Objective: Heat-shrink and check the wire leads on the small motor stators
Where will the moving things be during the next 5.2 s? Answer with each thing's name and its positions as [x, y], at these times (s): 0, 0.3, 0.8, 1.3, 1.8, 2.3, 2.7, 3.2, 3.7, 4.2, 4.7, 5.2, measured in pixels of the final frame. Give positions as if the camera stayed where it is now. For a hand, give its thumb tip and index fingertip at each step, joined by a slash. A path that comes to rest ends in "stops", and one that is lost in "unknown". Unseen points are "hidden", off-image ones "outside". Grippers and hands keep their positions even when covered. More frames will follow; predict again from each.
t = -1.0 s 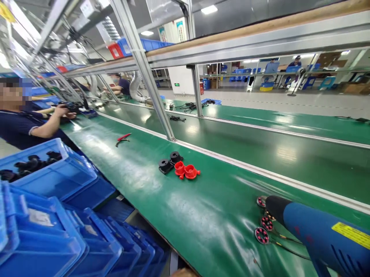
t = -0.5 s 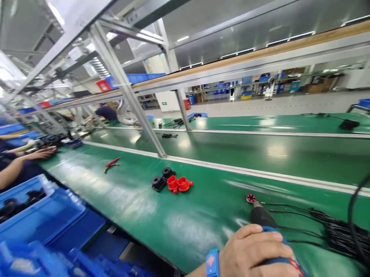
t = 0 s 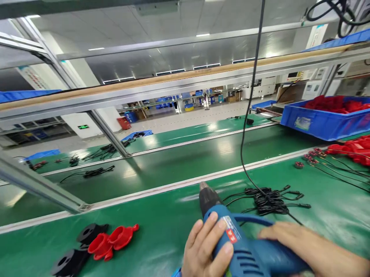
blue heat gun: [237, 242] [238, 180] [257, 169] stops
pink stator with black cable: [212, 241] [212, 241] [213, 238] [212, 246] [216, 247] [216, 257] [219, 272] stops
pink stator with black cable: [213, 223] [213, 223] [213, 223] [213, 223] [213, 223] [213, 223] [214, 222] [217, 229] [218, 239] [217, 252] stops
pale pink stator with black cable: [214, 212] [214, 212] [214, 212] [214, 212] [214, 212] [214, 212] [214, 212] [214, 212] [214, 212] [214, 212] [211, 223] [209, 223]
left hand: [218, 250]/[229, 247] [206, 219]/[202, 210] [216, 249]/[213, 239] [218, 251]/[214, 243] [221, 249]/[216, 239] [226, 272]/[220, 248] [216, 239]/[216, 227] [218, 239]/[217, 228] [221, 244]/[216, 232] [216, 237]/[214, 222] [216, 232]/[212, 227] [213, 226]/[209, 218]
right hand: [289, 273]/[263, 240] [264, 189]/[252, 177] [276, 180]/[271, 170] [223, 253]/[213, 236] [224, 241]/[228, 243] [235, 258]/[219, 242] [228, 229]/[218, 218] [227, 240]/[218, 226] [222, 234]/[226, 236] [225, 216]/[220, 218] [219, 229]/[211, 217] [221, 220]/[217, 221]

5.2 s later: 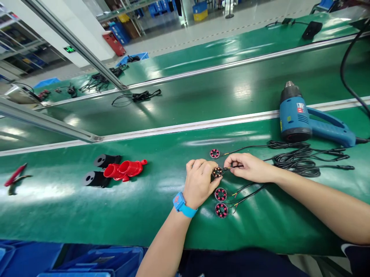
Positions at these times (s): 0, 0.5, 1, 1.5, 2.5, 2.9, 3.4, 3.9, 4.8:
pale pink stator with black cable: [217, 172] [217, 173] [221, 174] [216, 181] [216, 181] [216, 181] [216, 181] [216, 181] [223, 185]
pink stator with black cable: [214, 154] [214, 154] [214, 154] [215, 154] [215, 164] [215, 167] [214, 167] [215, 167] [219, 166]
left hand: [220, 174]/[218, 167] [219, 176]/[217, 167] [222, 177]/[221, 169] [215, 162]/[214, 153] [220, 170]/[216, 164] [221, 177]/[216, 169] [219, 178]/[216, 169] [219, 177]/[217, 168] [206, 159]/[204, 151]
right hand: [231, 171]/[226, 170] [234, 170]/[222, 166] [235, 169]/[230, 171] [235, 161]/[224, 153] [220, 155]/[218, 157] [258, 156]/[251, 139] [288, 174]/[284, 152] [311, 192]/[296, 167] [332, 204]/[305, 185]

